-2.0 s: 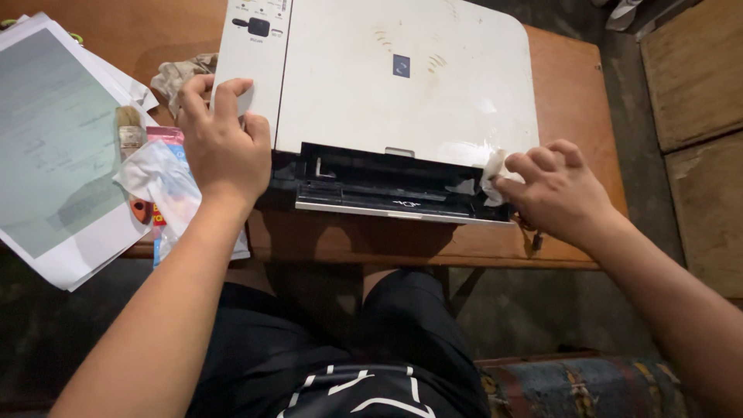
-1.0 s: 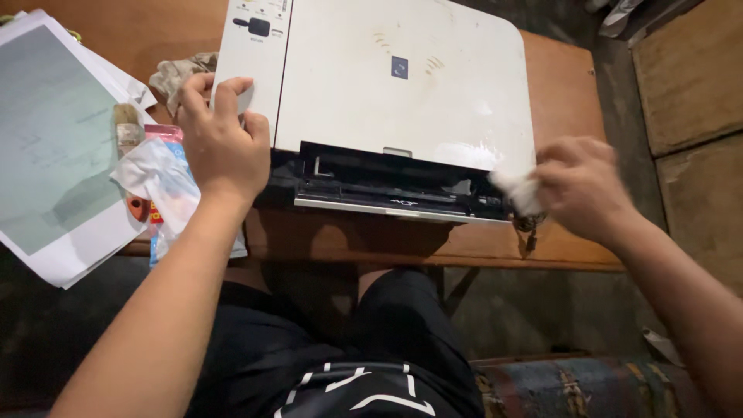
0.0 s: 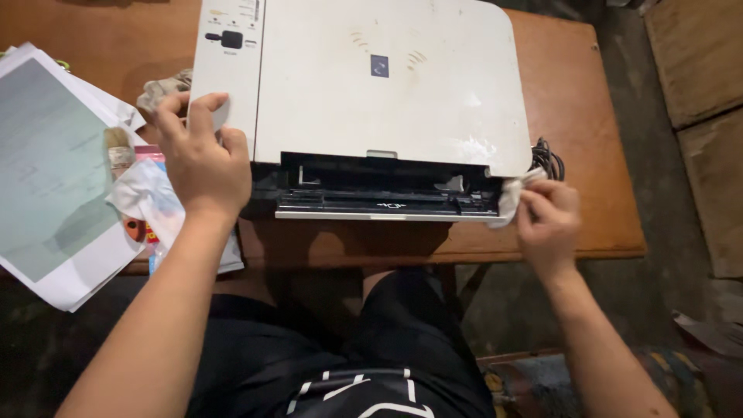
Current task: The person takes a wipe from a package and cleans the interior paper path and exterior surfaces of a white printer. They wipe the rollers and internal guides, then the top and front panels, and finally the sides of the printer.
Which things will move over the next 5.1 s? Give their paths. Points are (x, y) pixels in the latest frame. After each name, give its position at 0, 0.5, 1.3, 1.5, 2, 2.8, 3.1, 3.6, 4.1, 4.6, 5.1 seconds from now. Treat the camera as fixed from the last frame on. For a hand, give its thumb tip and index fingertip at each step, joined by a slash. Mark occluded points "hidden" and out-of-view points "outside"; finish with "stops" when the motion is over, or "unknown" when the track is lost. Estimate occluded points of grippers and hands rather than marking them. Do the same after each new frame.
white cleaning wipe: (514, 195) (442, 188) (332, 150) (253, 147) (257, 140) (417, 220) (404, 169) (371, 168) (345, 171) (333, 158) (328, 163)
printer paper feed cover flap: (389, 211) (389, 211) (389, 211) (389, 211) (389, 211) (389, 211) (386, 167) (384, 178) stops
left hand: (227, 131)/(219, 101) (224, 132)/(213, 100) (225, 130)/(216, 101) (225, 129)/(217, 101) (223, 126)/(215, 98) (231, 133)/(223, 112) (274, 173)/(260, 151) (232, 125)/(229, 105) (231, 125)/(228, 103) (234, 123)/(229, 103) (237, 125)/(229, 108)
right hand: (521, 196)/(519, 190) (442, 179)/(437, 172) (349, 165)/(349, 157) (271, 175)/(265, 155) (282, 168)/(270, 147) (432, 210)/(436, 205) (429, 149)/(431, 147) (374, 150)/(373, 150) (351, 186)/(351, 160) (341, 185)/(343, 151) (331, 193)/(328, 160)

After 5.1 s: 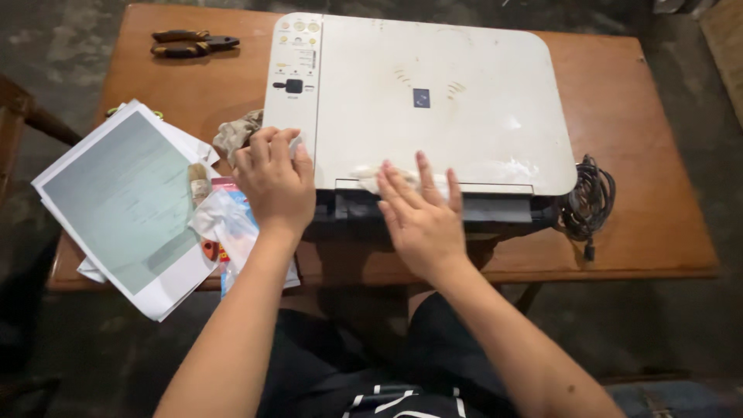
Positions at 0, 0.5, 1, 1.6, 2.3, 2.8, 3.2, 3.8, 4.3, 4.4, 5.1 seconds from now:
white cleaning wipe: (381, 179) (447, 192) (503, 187) (529, 189) (522, 189) (545, 188) (483, 186) (500, 193) (526, 193) (530, 191) (509, 194)
left hand: (304, 149)/(297, 135) (300, 152)/(298, 139) (300, 155)/(299, 142) (334, 163)/(301, 142) (347, 179)/(305, 143) (348, 178)/(306, 144) (349, 178)/(306, 143) (342, 175)/(306, 145) (317, 180)/(291, 162) (317, 181)/(291, 162) (320, 174)/(295, 157)
right hand: (384, 206)/(380, 176) (414, 204)/(411, 179) (517, 202)/(514, 185) (531, 190)/(531, 183) (525, 196)/(531, 192) (553, 199)/(554, 189) (456, 219)/(456, 205) (478, 221)/(478, 205) (496, 214)/(506, 209) (505, 211)/(513, 204) (473, 222)/(479, 211)

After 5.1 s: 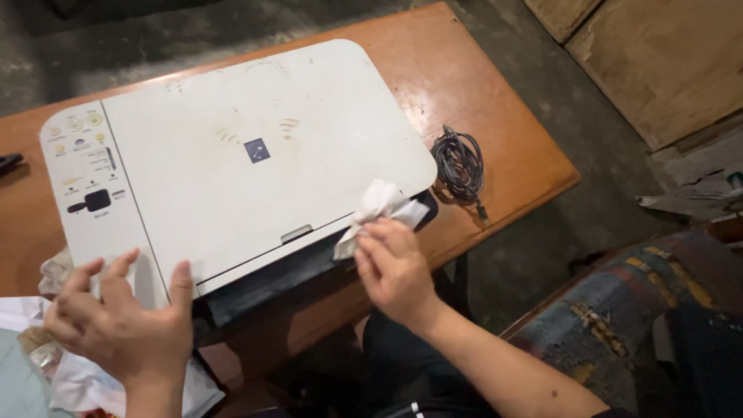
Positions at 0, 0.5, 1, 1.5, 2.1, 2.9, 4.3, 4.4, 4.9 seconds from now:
white cleaning wipe: (378, 211) (361, 226) (393, 208) (349, 224) (282, 262) (316, 249) (262, 269) (298, 253) (336, 232)
left hand: (178, 279)/(136, 278) (179, 277)/(133, 279) (190, 280)/(134, 279) (184, 284)/(134, 281) (187, 284)/(136, 283) (166, 290)/(132, 284) (180, 266)/(177, 246) stops
right hand: (358, 255)/(359, 241) (338, 266)/(342, 253) (378, 239)/(382, 233) (328, 274)/(332, 262) (274, 342)/(264, 307) (301, 321)/(295, 286) (248, 345)/(239, 314) (276, 324)/(274, 294) (295, 298)/(305, 267)

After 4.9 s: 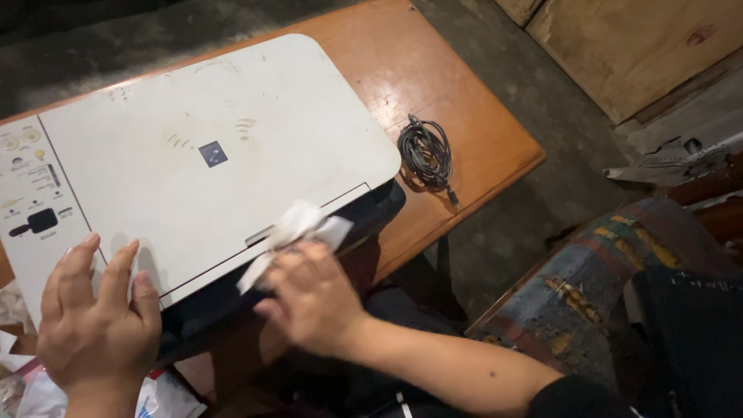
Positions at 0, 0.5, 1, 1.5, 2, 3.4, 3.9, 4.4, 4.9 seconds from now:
white cleaning wipe: (297, 233) (207, 288) (345, 211) (334, 185) (364, 171) (369, 201) (296, 261) (375, 219) (389, 192)
left hand: (133, 279)/(128, 262) (133, 281)/(130, 259) (134, 280)/(132, 260) (135, 284)/(134, 262) (136, 283)/(133, 262) (131, 282)/(124, 262) (127, 282)/(118, 258) (119, 284)/(103, 263) (116, 281)/(108, 260)
right hand: (258, 305)/(268, 272) (201, 373)/(188, 341) (338, 260)/(330, 237) (328, 233)/(321, 205) (368, 201)/(356, 183) (341, 238)/(336, 207) (247, 328)/(237, 291) (341, 254)/(335, 229) (392, 216)/(389, 193)

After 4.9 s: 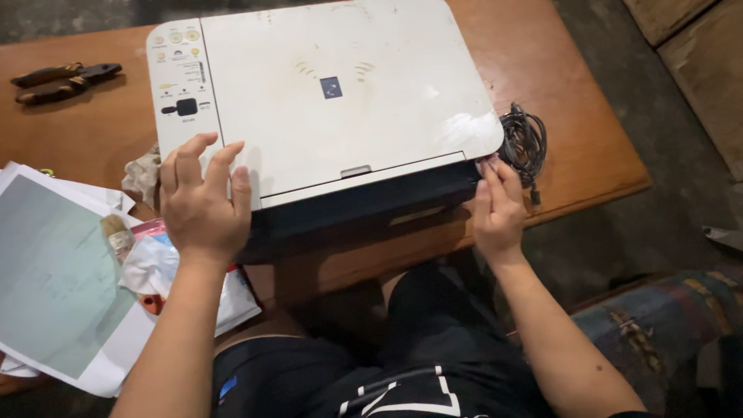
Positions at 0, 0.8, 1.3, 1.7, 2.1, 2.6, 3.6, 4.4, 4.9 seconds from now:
white cleaning wipe: (485, 160) (317, 210) (278, 218) (258, 229) (242, 226) (227, 224) (249, 228) (248, 247) (278, 246)
left hand: (240, 167)/(238, 148) (196, 167)/(216, 154) (188, 137)/(168, 111) (189, 137)/(175, 110) (186, 137)/(173, 111) (185, 136)/(173, 109) (181, 141)/(174, 117) stops
right hand: (481, 185)/(485, 161) (304, 267)/(290, 225) (255, 281)/(248, 242) (242, 288)/(225, 257) (230, 282)/(216, 252) (223, 284)/(204, 253) (246, 276)/(235, 242) (267, 292)/(233, 268) (305, 269)/(277, 252)

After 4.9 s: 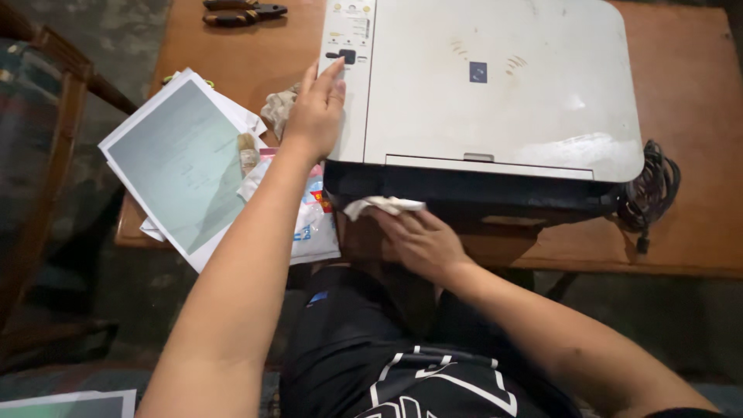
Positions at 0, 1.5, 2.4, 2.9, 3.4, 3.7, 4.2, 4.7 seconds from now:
white cleaning wipe: (383, 206) (540, 228) (587, 205) (512, 197) (615, 201) (616, 211) (590, 225) (603, 221)
right hand: (399, 235)/(381, 211) (492, 249)/(516, 223) (532, 231)/(563, 203) (458, 235)/(480, 197) (579, 212)/(598, 192) (567, 228)/(607, 204) (577, 229)/(593, 216) (622, 226)/(589, 200)

